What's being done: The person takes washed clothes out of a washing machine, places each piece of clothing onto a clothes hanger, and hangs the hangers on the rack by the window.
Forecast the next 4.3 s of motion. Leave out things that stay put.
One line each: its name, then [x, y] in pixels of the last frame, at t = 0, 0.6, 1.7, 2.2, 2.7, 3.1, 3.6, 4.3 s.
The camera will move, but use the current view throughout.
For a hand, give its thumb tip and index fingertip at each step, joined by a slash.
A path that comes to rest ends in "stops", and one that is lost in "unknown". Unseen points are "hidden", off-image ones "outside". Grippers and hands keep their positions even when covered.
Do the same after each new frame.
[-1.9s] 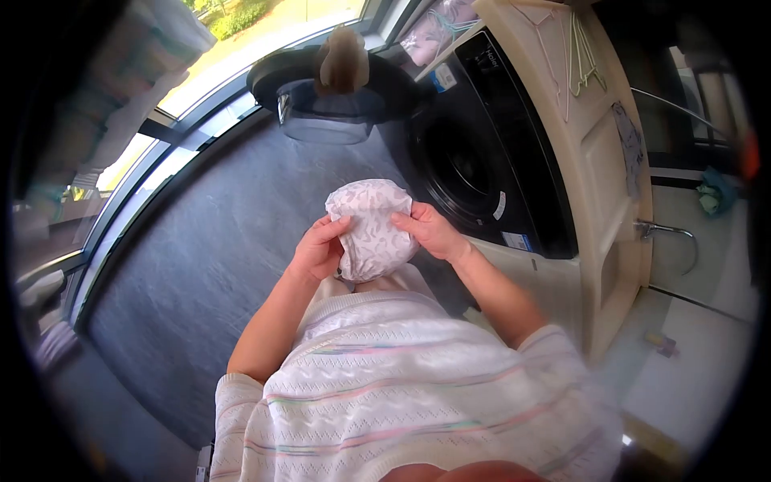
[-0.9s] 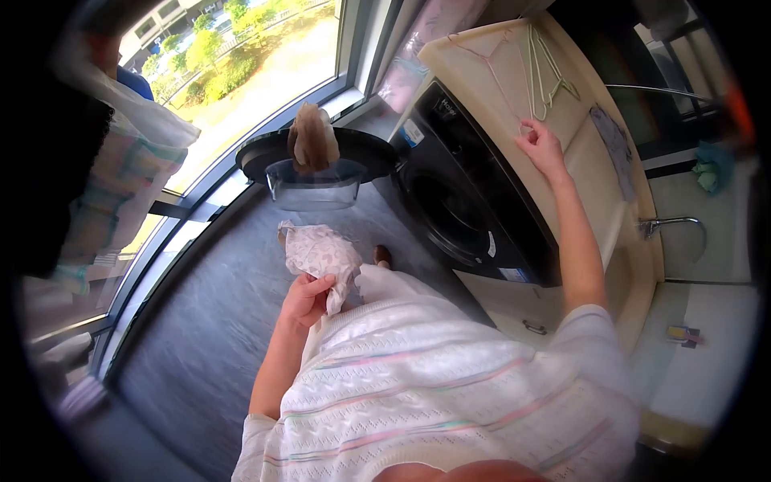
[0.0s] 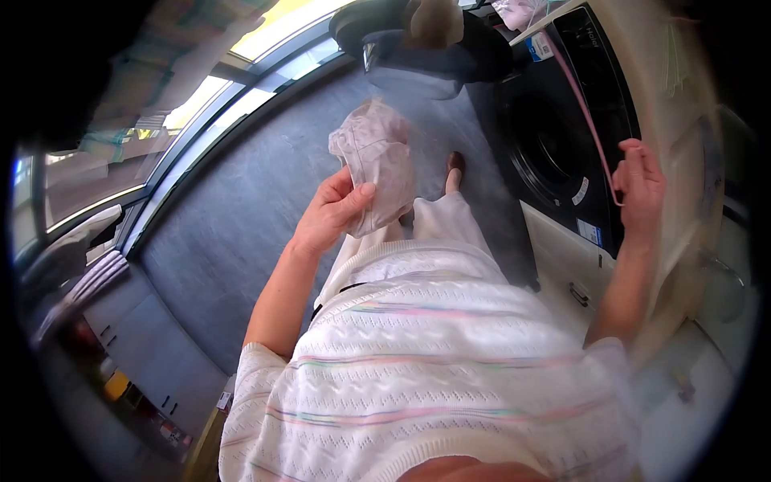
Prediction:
pale pink patterned undershirt: [376, 163] [391, 184] [383, 158] [354, 139] [314, 130] [294, 95] [372, 31] [353, 74]
pink wire hanger: [584, 108] [399, 114] [404, 112] [388, 112] [388, 70] [434, 18] outside outside
left hand: [370, 185]/[380, 169] [365, 218]/[383, 198] [357, 141]/[354, 123] [320, 117]/[323, 98] [279, 96]/[280, 68] [211, 78]/[187, 67] [313, 96]/[320, 79] [283, 123]/[304, 87]
right hand: [632, 150]/[620, 142] [459, 172]/[453, 179] [488, 174]/[478, 175] [486, 173]/[476, 170] [503, 142]/[491, 134] [537, 102]/[518, 92] [681, 82]/[651, 60] [696, 134]/[675, 109]

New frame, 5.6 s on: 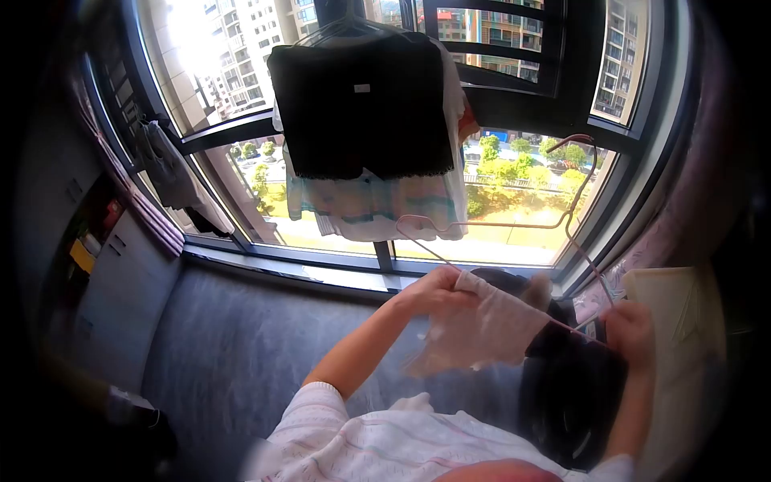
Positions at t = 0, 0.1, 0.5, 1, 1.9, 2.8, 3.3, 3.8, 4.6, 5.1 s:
pale pink patterned undershirt: [479, 328] [476, 324] [410, 241] [315, 110] [337, 97] hidden hidden hidden hidden hidden
pink wire hanger: [536, 253] [519, 242] [433, 152] [369, 48] [357, 44] hidden hidden hidden hidden hidden
left hand: [475, 303]/[483, 296] [466, 293]/[475, 284] [390, 191]/[402, 188] [321, 104]/[330, 92] [335, 103]/[339, 97] [335, 213]/[337, 207] [454, 419]/[457, 417] [458, 460]/[460, 460] [472, 433]/[477, 434] [466, 438]/[468, 440]
right hand: [608, 313]/[603, 319] [603, 296]/[597, 301] [528, 164]/[533, 179] [434, 60]/[441, 74] [406, 34]/[416, 37] [457, 400]/[456, 402] [540, 435]/[539, 435] [564, 413]/[574, 407] [477, 446]/[473, 447] [577, 405]/[580, 404]

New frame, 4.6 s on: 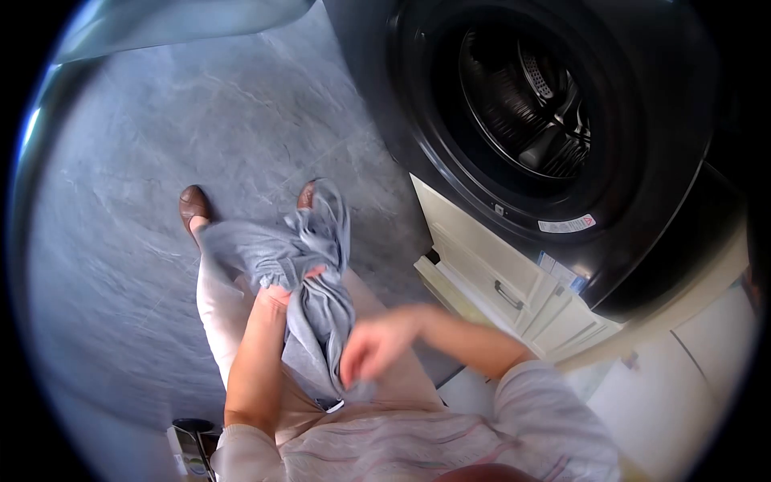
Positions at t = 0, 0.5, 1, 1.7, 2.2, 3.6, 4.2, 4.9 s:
gray garment: [301, 283] [284, 260] [294, 255] [321, 342] outside hidden hidden hidden
blue-gray wrinkled garment: hidden hidden hidden [525, 293] [649, 176] [679, 244] stops
left hand: [315, 265]/[321, 241] [311, 290]/[319, 273] [297, 286]/[309, 272] [352, 370]/[345, 327] outside/[546, 479] unknown
right hand: [364, 354]/[357, 360] [474, 60]/[477, 58] [489, 75]/[485, 75] [662, 370]/[652, 369] [740, 287]/[742, 273] unknown

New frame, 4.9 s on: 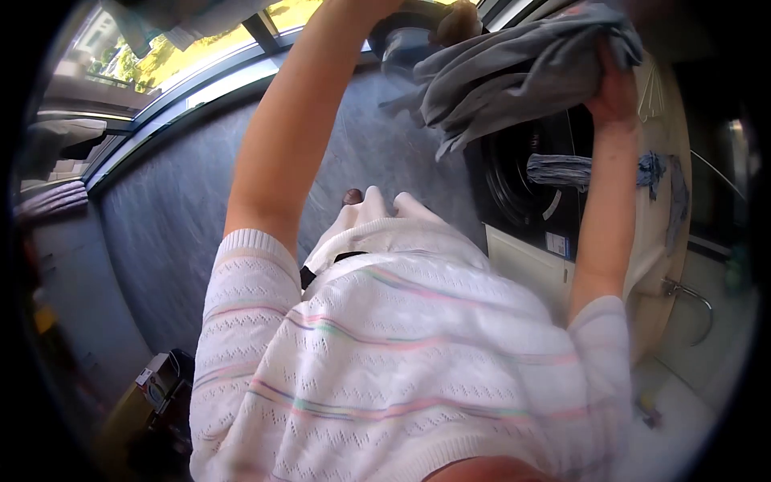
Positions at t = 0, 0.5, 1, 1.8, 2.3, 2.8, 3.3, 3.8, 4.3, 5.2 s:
gray garment: [481, 158] [512, 200] [488, 123] [446, 120] [433, 119] [416, 125] [432, 123] [458, 140] [535, 133] [528, 135]

